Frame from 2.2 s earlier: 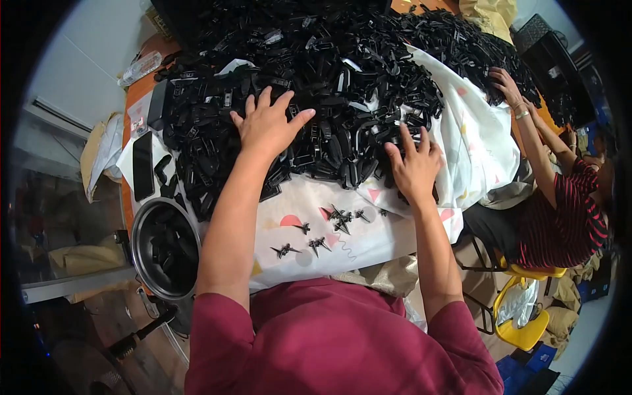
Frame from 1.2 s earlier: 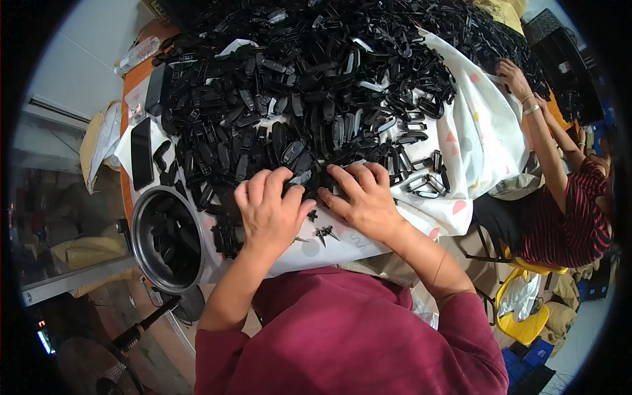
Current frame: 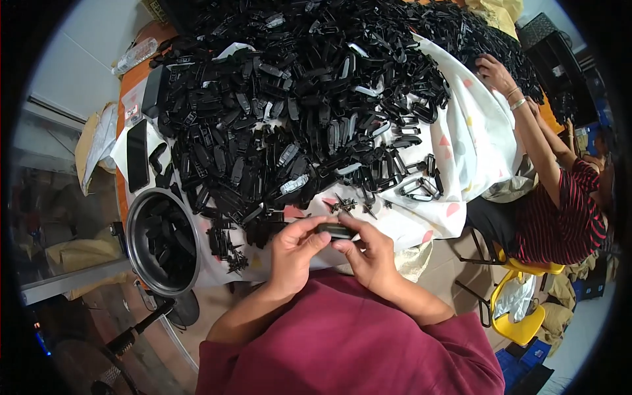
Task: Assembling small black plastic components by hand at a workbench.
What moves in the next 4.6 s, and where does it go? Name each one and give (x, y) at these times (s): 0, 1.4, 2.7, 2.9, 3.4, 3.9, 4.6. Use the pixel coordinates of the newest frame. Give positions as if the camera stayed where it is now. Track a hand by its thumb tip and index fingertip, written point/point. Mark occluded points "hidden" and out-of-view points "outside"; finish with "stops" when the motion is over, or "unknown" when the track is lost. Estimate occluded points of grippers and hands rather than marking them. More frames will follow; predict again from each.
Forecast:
black plastic clip body: hidden (311, 200) (295, 216) (296, 213) (313, 214) (318, 234) (298, 223)
black plastic clip frame: hidden (327, 199) (300, 219) (301, 217) (319, 216) (322, 237) (303, 221)
left hand: (324, 235)/(326, 216) (312, 209)/(303, 187) (277, 201)/(280, 190) (278, 205)/(279, 192) (311, 227)/(299, 200) (298, 247)/(303, 221) (273, 216)/(280, 216)
right hand: (337, 244)/(340, 221) (333, 209)/(331, 191) (316, 218)/(324, 189) (305, 229)/(309, 201) (315, 234)/(319, 205) (319, 252)/(327, 224) (315, 233)/(306, 202)

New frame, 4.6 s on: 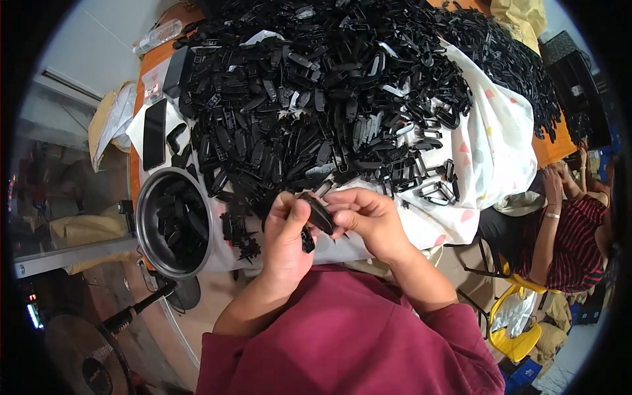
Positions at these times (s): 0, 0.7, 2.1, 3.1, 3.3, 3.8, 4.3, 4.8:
black plastic clip body: hidden hidden hidden hidden hidden (298, 189) (314, 198) (330, 208)
black plastic clip frame: hidden hidden hidden hidden hidden hidden (346, 184) (347, 206)
left hand: (293, 204)/(299, 205) (312, 181)/(304, 168) (343, 220)/(337, 189) (283, 195)/(276, 181) (329, 176)/(325, 167) (305, 194)/(300, 171) (331, 213)/(321, 182) (333, 221)/(328, 196)
right hand: (332, 225)/(326, 194) (345, 169)/(345, 147) (355, 226)/(352, 203) (380, 172)/(385, 159) (383, 177)/(386, 159) (353, 161)/(355, 157) (354, 189)/(350, 175) (358, 200)/(360, 202)

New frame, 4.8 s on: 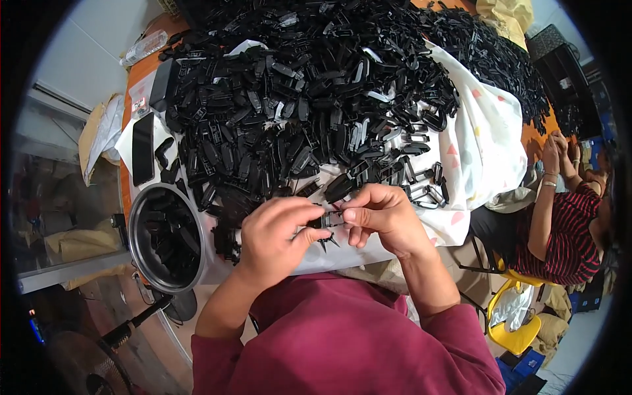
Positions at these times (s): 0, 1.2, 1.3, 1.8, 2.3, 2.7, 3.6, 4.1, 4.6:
black plastic clip body: hidden hidden hidden (301, 209) (314, 211) (331, 208) (334, 217) (326, 230) (286, 234)
black plastic clip frame: hidden (372, 167) (372, 170) (347, 190) (340, 196) (349, 205) (344, 217) (331, 233) (287, 239)
left hand: (323, 233)/(316, 208) (305, 193)/(301, 190) (307, 199)/(301, 197) (336, 210)/(330, 193) (329, 207)/(330, 186) (329, 214)/(334, 193) (332, 223)/(336, 205) (311, 226)/(323, 218) (263, 204)/(289, 212)
right hand: (347, 210)/(348, 212) (375, 175)/(374, 158) (371, 179)/(374, 162) (348, 202)/(352, 185) (343, 223)/(348, 198) (362, 220)/(359, 200) (351, 231)/(350, 214) (329, 244)/(333, 228) (331, 223)/(328, 211)

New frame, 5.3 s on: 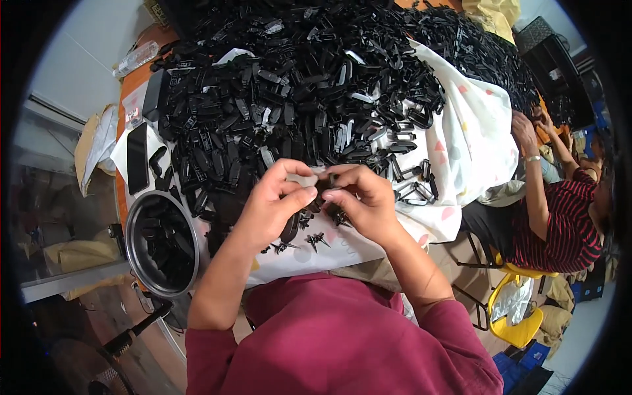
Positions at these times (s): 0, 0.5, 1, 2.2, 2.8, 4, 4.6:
black plastic clip body: (308, 200) (310, 208) (316, 222) hidden hidden hidden hidden
black plastic clip frame: (328, 184) (323, 207) (328, 222) hidden hidden hidden hidden
black plastic clip body: hidden hidden hidden hidden (309, 209) (320, 232) (269, 216)
black plastic clip frame: hidden hidden hidden hidden (342, 208) (327, 234) (272, 219)
left hand: (308, 188)/(308, 179) (321, 224)/(312, 193) (322, 235)/(316, 208) (305, 215)/(302, 205) (313, 219)/(310, 195) (304, 234)/(314, 217) (264, 208)/(265, 196)
right hand: (329, 193)/(338, 187) (332, 219)/(328, 194) (343, 232)/(332, 213) (360, 179)/(352, 172) (346, 209)/(337, 193) (323, 240)/(331, 230) (345, 211)/(353, 199)

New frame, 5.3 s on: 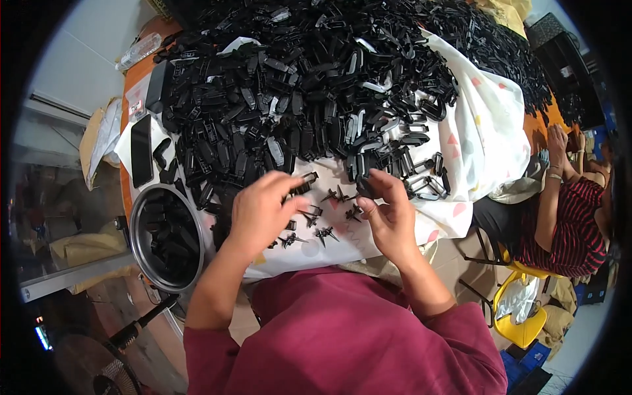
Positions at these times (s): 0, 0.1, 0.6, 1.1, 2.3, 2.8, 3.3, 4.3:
black plastic clip body: (298, 189) (304, 178) (301, 219) (321, 216) hidden hidden hidden hidden
black plastic clip frame: (366, 188) (360, 189) (338, 199) (337, 216) hidden hidden hidden hidden
black plastic clip body: hidden hidden hidden hidden hidden (315, 149) (307, 188) (257, 232)
black plastic clip frame: hidden hidden hidden hidden (358, 170) (382, 147) (347, 192) (264, 238)
left hand: (298, 201)/(295, 178) (304, 190)/(299, 167) (327, 230)/(331, 193) (331, 229)/(324, 201) (285, 162)/(288, 160) (325, 158)/(314, 151) (320, 203)/(315, 177) (238, 233)/(234, 218)
right hand: (361, 199)/(367, 175) (357, 201)/(360, 178) (343, 210)/(344, 181) (357, 227)/(346, 206) (361, 172)/(358, 158) (384, 153)/(379, 134) (342, 210)/(345, 189) (337, 226)/(343, 202)

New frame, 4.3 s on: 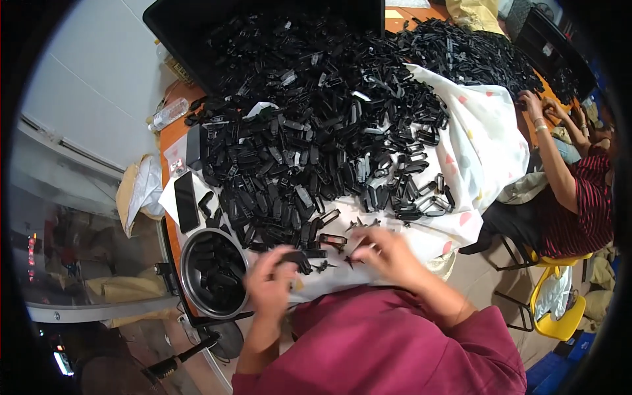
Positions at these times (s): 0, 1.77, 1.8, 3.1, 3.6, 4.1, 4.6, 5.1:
black plastic clip body: hidden hidden hidden hidden (332, 229) (348, 233) (349, 237) hidden
black plastic clip frame: hidden hidden hidden (369, 199) (356, 218) (360, 231) (356, 239) hidden
left hand: (279, 262)/(275, 250) (350, 231)/(343, 212) (350, 231)/(343, 213) (355, 227)/(352, 220) (351, 227)/(346, 212) (352, 240)/(347, 223) (332, 230)/(347, 226) (337, 198)/(330, 195)
right hand: (360, 249)/(363, 229) (370, 229)/(354, 204) (370, 230)/(356, 205) (381, 201)/(382, 195) (361, 231)/(357, 213) (384, 238)/(363, 223) (358, 246)/(357, 234) (365, 209)/(360, 200)

